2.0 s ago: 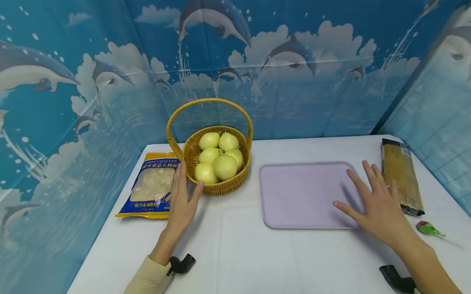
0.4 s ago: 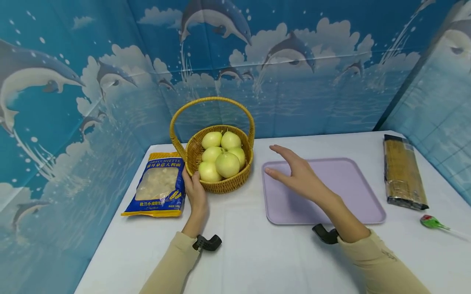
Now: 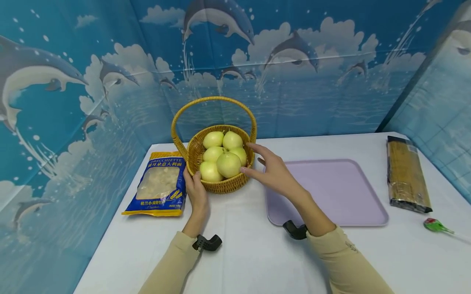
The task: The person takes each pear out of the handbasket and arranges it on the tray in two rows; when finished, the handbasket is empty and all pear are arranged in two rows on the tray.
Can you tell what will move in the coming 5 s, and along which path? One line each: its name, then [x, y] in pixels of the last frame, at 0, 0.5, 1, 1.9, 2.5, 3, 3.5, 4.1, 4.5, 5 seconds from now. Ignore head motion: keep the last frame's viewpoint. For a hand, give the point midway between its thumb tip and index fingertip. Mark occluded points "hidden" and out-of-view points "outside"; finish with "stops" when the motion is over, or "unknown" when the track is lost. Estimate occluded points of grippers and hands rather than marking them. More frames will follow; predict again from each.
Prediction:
yellow-green pear: [229, 165] [228, 164] [228, 164] [272, 165] stops
right hand: [251, 156] [235, 161] [234, 162] [279, 162] [282, 159] [281, 156] [268, 159] [249, 169] [236, 165] [217, 168]

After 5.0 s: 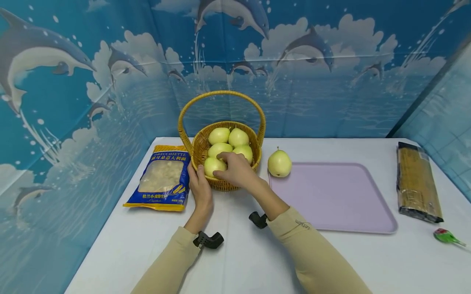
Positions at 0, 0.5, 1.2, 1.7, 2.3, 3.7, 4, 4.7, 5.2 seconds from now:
yellow-green pear: [215, 167] [214, 167] [222, 161] [257, 154] [305, 156] [319, 165] stops
right hand: [223, 165] [220, 166] [227, 156] [263, 150] [313, 151] [328, 155] [328, 156] [316, 146] [286, 152]

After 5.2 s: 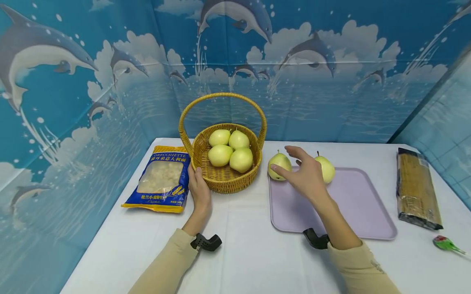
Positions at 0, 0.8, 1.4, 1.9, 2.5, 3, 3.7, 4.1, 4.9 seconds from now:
yellow-green pear: [241, 160] [241, 160] [235, 162] [230, 164] [234, 162] [243, 161] [283, 174] [316, 164] [356, 171]
right hand: [286, 157] [245, 154] [239, 157] [232, 163] [237, 159] [246, 157] [287, 170] [320, 159] [361, 167]

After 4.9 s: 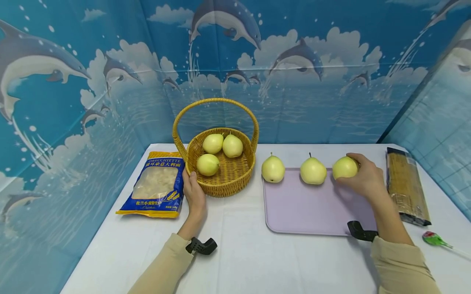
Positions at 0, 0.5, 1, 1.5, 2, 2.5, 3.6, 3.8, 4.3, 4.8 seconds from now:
right hand: [351, 167] [357, 167] [358, 166] [361, 153] [334, 152] [299, 163] [225, 162] [220, 161] [214, 161] [212, 165]

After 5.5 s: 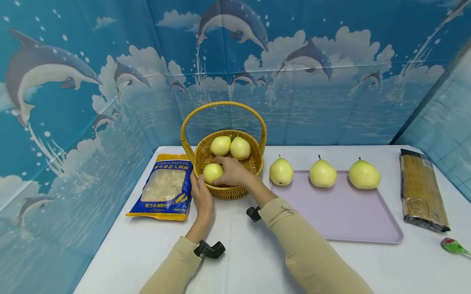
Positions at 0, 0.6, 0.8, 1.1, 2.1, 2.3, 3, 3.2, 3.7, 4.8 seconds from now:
yellow-green pear: [213, 173] [218, 167] [221, 164] [234, 162] [283, 205] [285, 208] [287, 209] [287, 211] [280, 212] [280, 212]
right hand: [219, 172] [223, 166] [226, 163] [237, 162] [288, 203] [289, 209] [291, 201] [294, 197] [293, 192] [247, 146]

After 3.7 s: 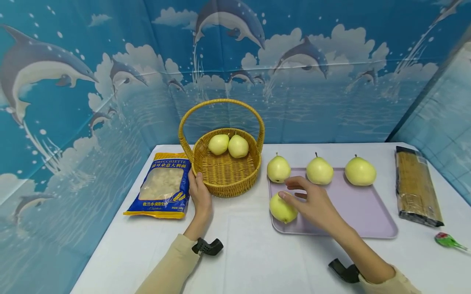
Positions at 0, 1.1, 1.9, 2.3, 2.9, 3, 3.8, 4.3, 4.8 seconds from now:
yellow-green pear: [238, 147] [238, 147] [235, 146] [230, 159] [227, 163] [227, 163] [240, 164] [274, 171] [306, 185]
right hand: [290, 189] [244, 144] [238, 142] [235, 153] [233, 160] [232, 160] [244, 161] [278, 167] [311, 182]

